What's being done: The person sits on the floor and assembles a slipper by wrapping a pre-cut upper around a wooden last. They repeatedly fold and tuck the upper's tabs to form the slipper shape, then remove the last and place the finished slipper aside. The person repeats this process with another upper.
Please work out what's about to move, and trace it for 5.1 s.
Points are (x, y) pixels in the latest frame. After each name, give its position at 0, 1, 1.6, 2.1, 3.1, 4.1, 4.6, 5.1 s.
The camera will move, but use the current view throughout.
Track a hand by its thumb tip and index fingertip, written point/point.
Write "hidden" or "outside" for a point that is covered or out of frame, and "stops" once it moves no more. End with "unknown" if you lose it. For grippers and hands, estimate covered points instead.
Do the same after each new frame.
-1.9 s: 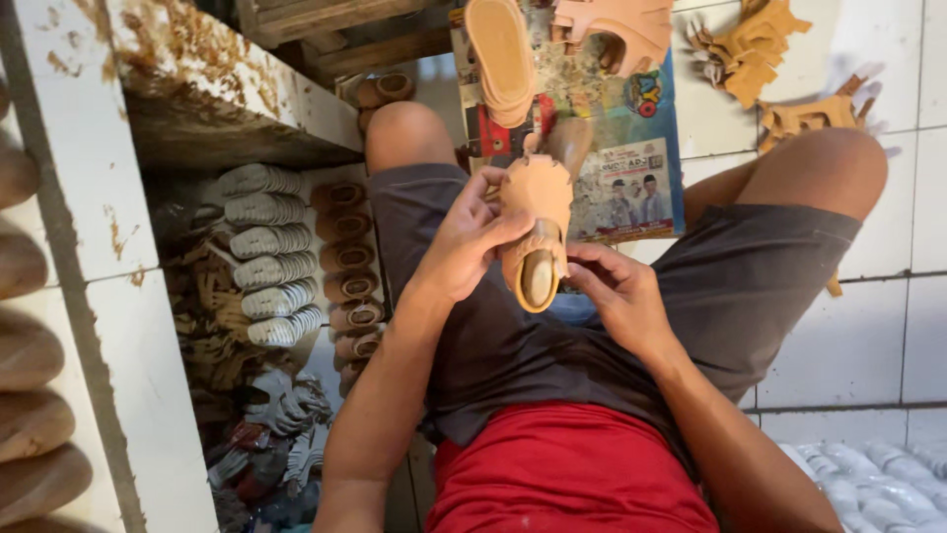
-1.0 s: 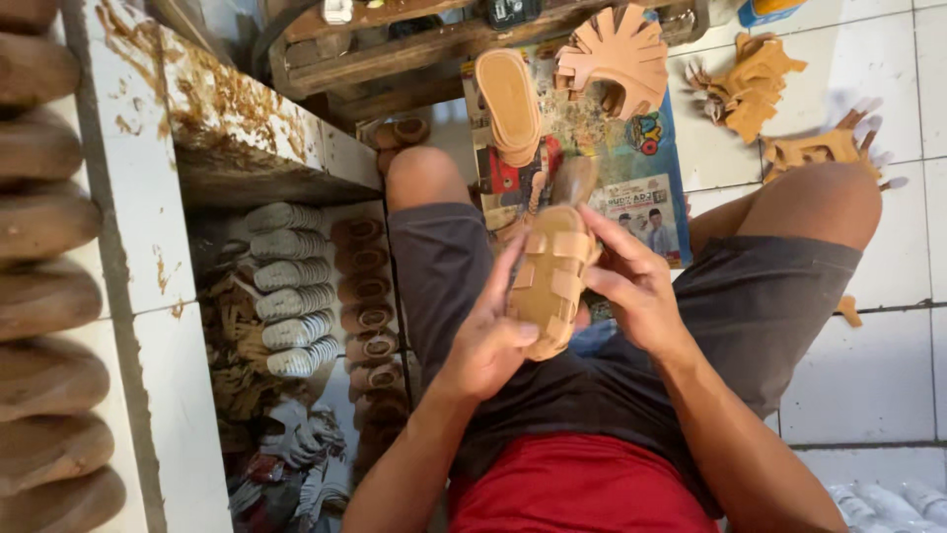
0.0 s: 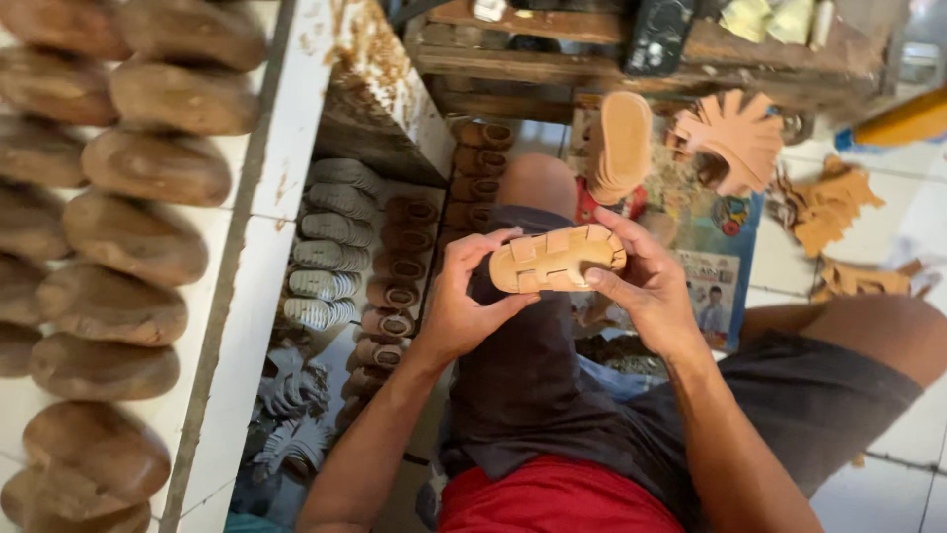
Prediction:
tan slipper on a wooden last: (556, 259) (533, 257) (551, 269) (554, 270) (552, 278) (532, 279) (651, 254) (651, 262)
left hand: (535, 299)/(496, 242) (529, 292)/(520, 266) (548, 299)/(535, 282) (544, 298)/(533, 279) (527, 305)/(507, 285) (532, 307)/(512, 289) (634, 310)/(595, 269) (625, 297)/(622, 229)
right hand: (588, 276)/(599, 213) (543, 270)/(534, 242) (557, 283)/(562, 269) (557, 268)/(561, 254) (544, 252)/(543, 243) (561, 313)/(548, 288) (647, 303)/(641, 246) (646, 308)/(642, 260)

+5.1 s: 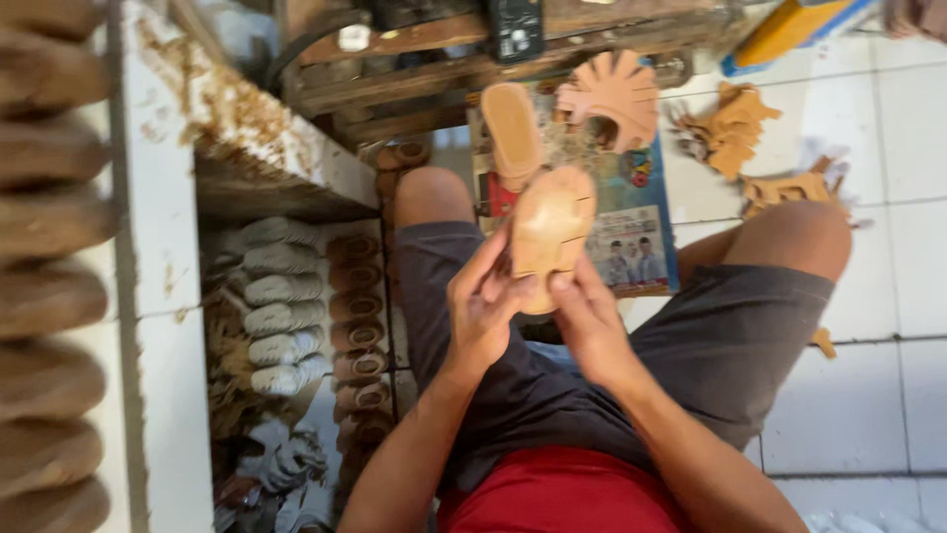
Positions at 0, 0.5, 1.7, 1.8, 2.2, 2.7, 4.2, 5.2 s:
tan slipper on a wooden last: (550, 237) (514, 264) (549, 295) (550, 294) (551, 269) (600, 237) (547, 262) (556, 266)
left hand: (534, 276)/(514, 214) (471, 221)/(484, 191) (521, 256)/(549, 258) (522, 260)/(551, 262) (533, 248)/(496, 209) (560, 306)/(562, 202) (570, 314)/(546, 231) (512, 256)/(519, 215)
right hand: (558, 281)/(547, 236) (577, 308)/(583, 246) (557, 333)/(571, 275) (558, 332)/(572, 276) (552, 331)/(589, 251) (576, 331)/(600, 238) (552, 343)/(565, 250) (564, 325)/(616, 239)

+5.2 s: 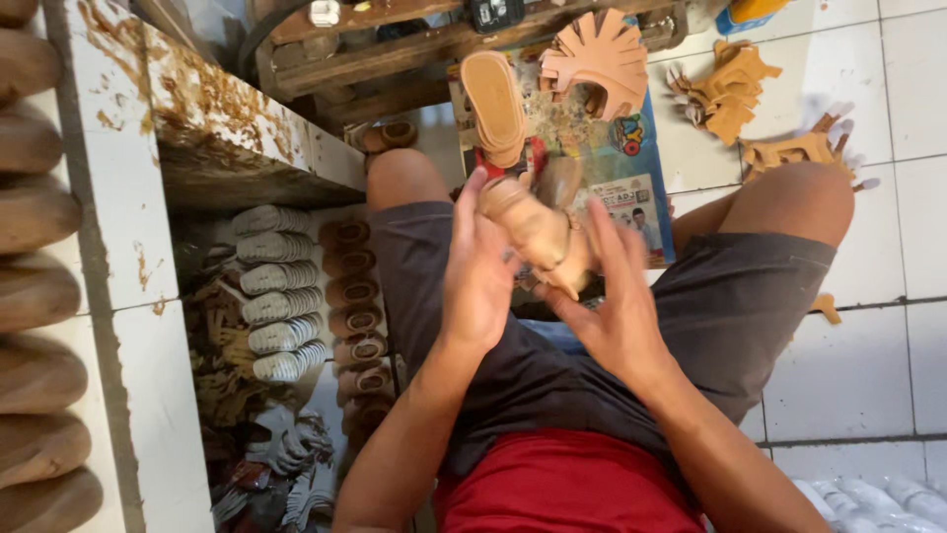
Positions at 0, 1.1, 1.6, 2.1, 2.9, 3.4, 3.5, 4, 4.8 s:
tan slipper on a wooden last: (539, 237) (537, 266) (560, 317) (610, 441) (614, 469) (630, 441) (645, 393) (358, 306) (401, 297)
left hand: (490, 228)/(498, 185) (451, 188)/(524, 203) (557, 305)/(541, 250) (606, 478)/(591, 395) (605, 501)/(608, 452) (601, 462)/(604, 420) (606, 436)/(597, 368) (375, 340)/(344, 291) (396, 275)/(387, 286)
right hand: (550, 298)/(599, 205) (557, 309)/(586, 276) (634, 338)/(634, 271) (634, 490)/(637, 409) (634, 516)/(636, 454) (674, 434)/(661, 407) (669, 423)/(654, 374) (615, 234)/(611, 214) (587, 260)/(592, 233)

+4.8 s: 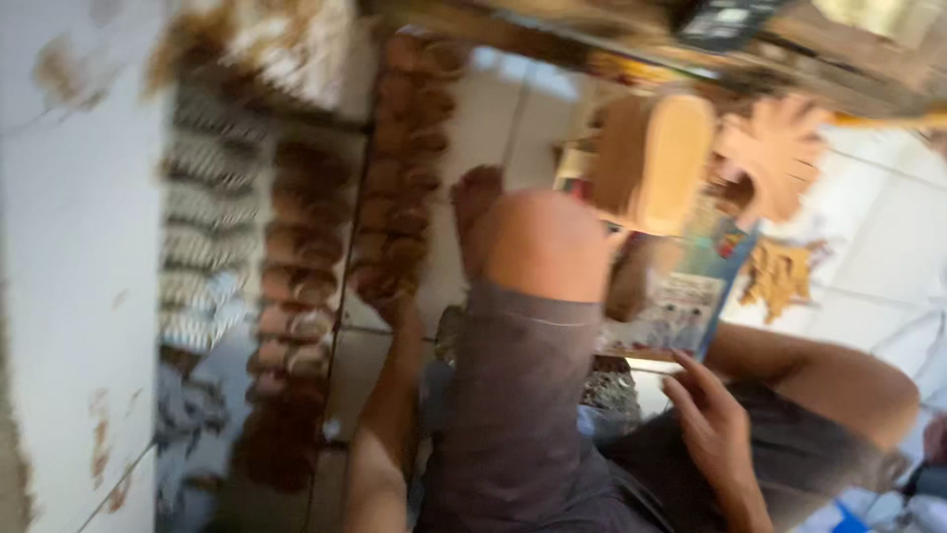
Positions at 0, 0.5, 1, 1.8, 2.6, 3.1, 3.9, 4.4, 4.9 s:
bare wooden last: (633, 275) (643, 274) (675, 279) (691, 281) (763, 408) (731, 388) (582, 316) (728, 406) (720, 420)
tan oval insole: (676, 160) (676, 160) (731, 165) (713, 240) (808, 348) (727, 341) (616, 332) (770, 345) (765, 356)
tan Y-shaped strap: (580, 279) (580, 279) (580, 279) (580, 279) (580, 279) (607, 287) (660, 303) (781, 372) (781, 372)
left hand: (387, 254)/(366, 257) (630, 234)/(618, 167) (844, 165)/(807, 94) (748, 384)/(692, 270) outside/(867, 412) outside/(810, 389) (630, 423)/(578, 293) outside/(847, 439) outside/(820, 428)
right hand: (658, 370)/(667, 334) (630, 296)/(689, 240) (699, 318)/(713, 303) (714, 391)/(786, 363) (777, 498)/(868, 498) (734, 465)/(828, 464) (649, 324)/(670, 301) (719, 467)/(816, 472) outside/(789, 465)

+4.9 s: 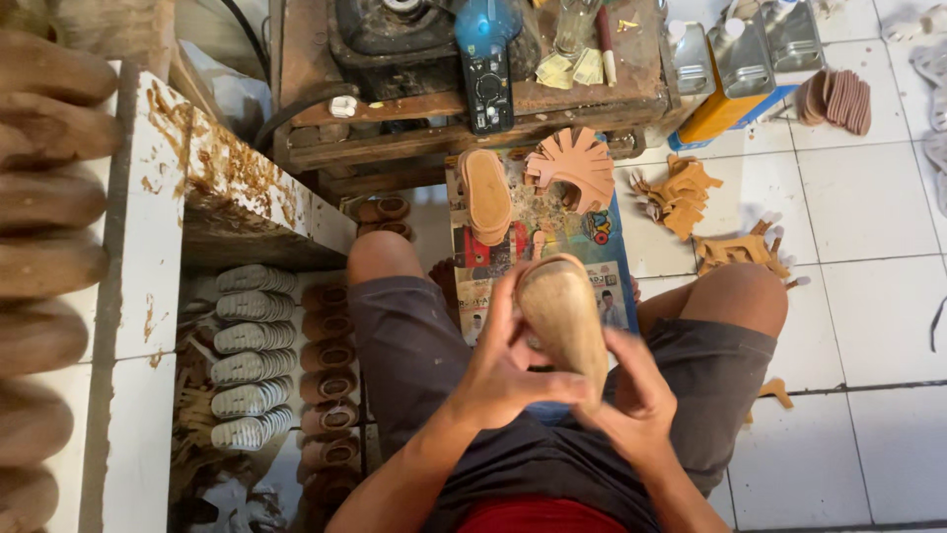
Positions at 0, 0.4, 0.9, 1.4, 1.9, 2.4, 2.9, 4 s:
bare wooden last: (564, 326) (631, 433) (649, 435) (590, 336) (571, 322) (506, 290) (569, 252) (606, 267)
tan oval insole: (552, 262) (637, 374) (655, 375) (581, 277) (561, 269) hidden hidden hidden
tan pre-cut upper with tabs: (573, 163) (573, 163) (573, 163) (573, 163) (573, 163) (573, 163) (560, 169) (666, 276)
left hand: (577, 389)/(537, 265) (636, 510)/(634, 365) (653, 495)/(660, 369) (611, 409)/(569, 281) (590, 372)/(541, 270) (518, 315)/(476, 259) (596, 282)/(553, 220) (628, 326)/(590, 210)
right hand: (589, 399)/(615, 334) (683, 396)/(606, 357) (691, 408)/(627, 378) (619, 391)/(641, 348) (591, 377)/(616, 339) (551, 356)/(557, 295) (561, 162)/(570, 149) (613, 321)/(652, 290)

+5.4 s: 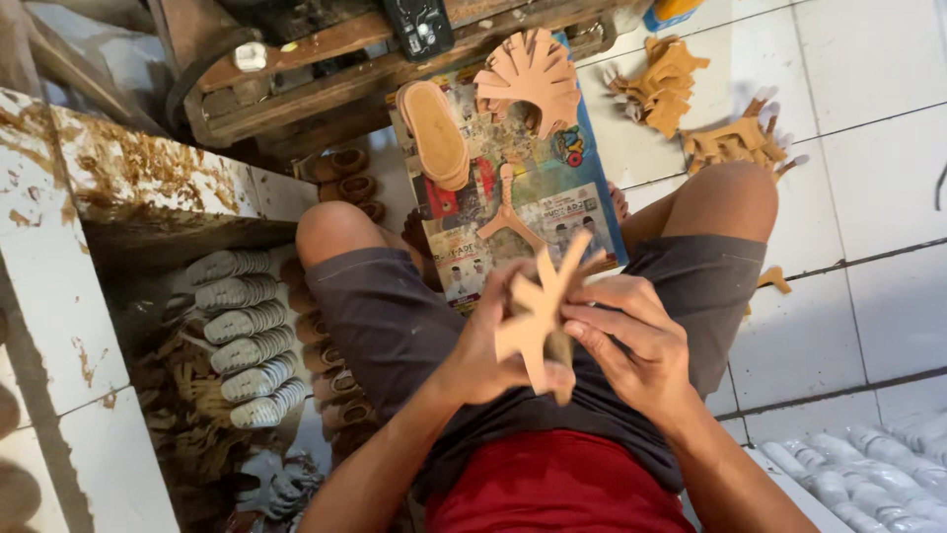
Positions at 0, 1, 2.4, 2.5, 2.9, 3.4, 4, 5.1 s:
bare wooden last: (555, 348) (556, 481) (554, 516) (553, 517) (554, 517) (550, 518) (551, 524) outside
tan pre-cut upper with tabs: (542, 308) (539, 453) (544, 452) (543, 454) (547, 452) (544, 454) (544, 460) (553, 478)
left hand: (564, 373)/(539, 265) outside/(545, 404) (536, 476)/(535, 430) (536, 477)/(535, 432) (541, 483)/(538, 432) (540, 477)/(537, 429) (544, 487)/(536, 434) (544, 505)/(534, 448)
right hand: (570, 329)/(572, 308) (555, 472)/(546, 422) (558, 474)/(547, 439) (557, 473)/(544, 436) (561, 472)/(550, 437) (562, 477)/(544, 437) (565, 485)/(556, 461) (591, 524)/(572, 414)

